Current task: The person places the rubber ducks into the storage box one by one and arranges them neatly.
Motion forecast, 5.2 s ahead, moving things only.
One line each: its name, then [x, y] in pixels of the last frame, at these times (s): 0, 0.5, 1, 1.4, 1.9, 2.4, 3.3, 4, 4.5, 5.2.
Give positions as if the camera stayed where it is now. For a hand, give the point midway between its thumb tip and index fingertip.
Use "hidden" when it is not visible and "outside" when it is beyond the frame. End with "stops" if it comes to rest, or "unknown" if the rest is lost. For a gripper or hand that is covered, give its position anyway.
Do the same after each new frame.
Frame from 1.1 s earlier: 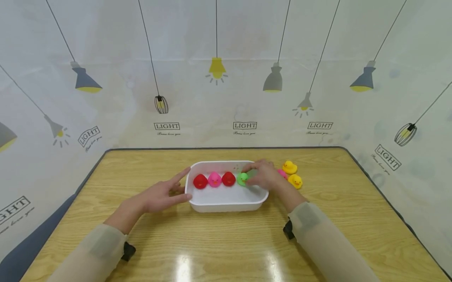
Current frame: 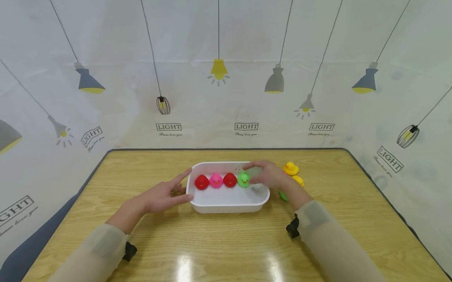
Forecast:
yellow rubber duck: [298, 181] [298, 181] [298, 181] [298, 181] [298, 181] [296, 183] [297, 183] [293, 176] [267, 176] [227, 183]
right hand: [245, 174] [261, 166] [289, 177] [301, 178] [299, 178] [294, 181] [294, 180] [292, 174] [267, 175] [229, 182]

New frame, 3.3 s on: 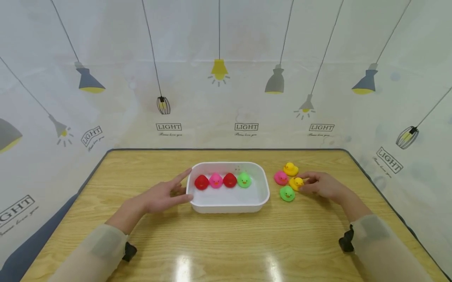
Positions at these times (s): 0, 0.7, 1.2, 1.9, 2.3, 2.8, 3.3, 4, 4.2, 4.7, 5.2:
yellow rubber duck: [297, 183] [293, 177] [267, 176] [227, 184] [213, 186] [204, 189] [206, 196] stops
right hand: [294, 181] [292, 175] [267, 175] [229, 182] [215, 185] [206, 189] [208, 193] [206, 193] [207, 193] [207, 191] [208, 181]

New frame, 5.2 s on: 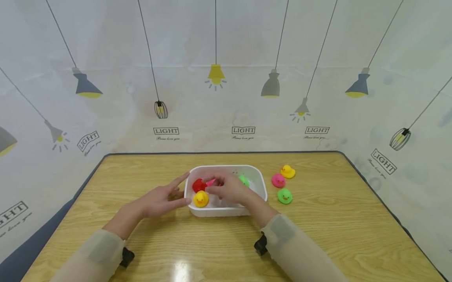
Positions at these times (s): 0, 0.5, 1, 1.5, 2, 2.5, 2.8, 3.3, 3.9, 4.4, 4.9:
green rubber duck: [285, 196] [285, 196] [285, 196] [285, 196] [285, 196] [284, 197] [284, 196] [284, 186] [256, 184] [233, 187] [215, 190]
right hand: [205, 184] [232, 177] [278, 185] [286, 190] [282, 193] [281, 194] [281, 194] [282, 184] [255, 183] [234, 185] [216, 188]

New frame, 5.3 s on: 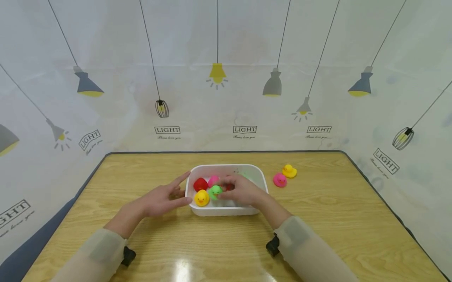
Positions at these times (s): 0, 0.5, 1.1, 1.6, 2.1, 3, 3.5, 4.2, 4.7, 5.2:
right hand: [216, 191] [216, 196] [217, 196] [217, 196] [217, 196] [221, 187] [244, 184] [282, 175] [289, 168] [287, 168]

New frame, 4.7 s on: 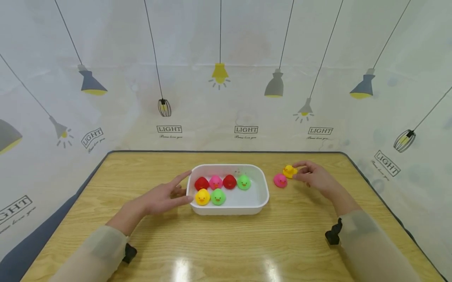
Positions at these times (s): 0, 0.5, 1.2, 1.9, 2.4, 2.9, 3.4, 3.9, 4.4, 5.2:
yellow rubber duck: [290, 172] [290, 171] [290, 170] [291, 171] [290, 171] [290, 171] [291, 171] [291, 171] [296, 164] [281, 168]
right hand: [289, 169] [288, 169] [286, 171] [288, 170] [286, 171] [289, 170] [287, 170] [288, 169] [292, 162] [279, 168]

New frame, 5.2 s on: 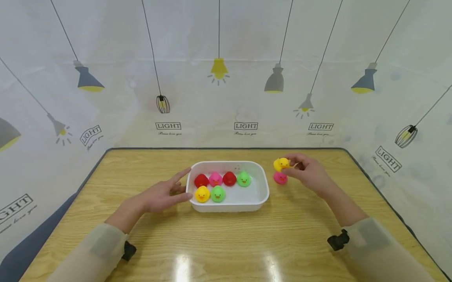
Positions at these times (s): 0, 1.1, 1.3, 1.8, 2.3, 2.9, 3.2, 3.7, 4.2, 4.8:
yellow rubber duck: [281, 164] [254, 176] [250, 177] [238, 185] [234, 187] [234, 192] stops
right hand: [279, 164] [254, 175] [250, 177] [241, 184] [236, 185] [235, 190] [235, 191] [236, 191] [237, 189] [249, 177]

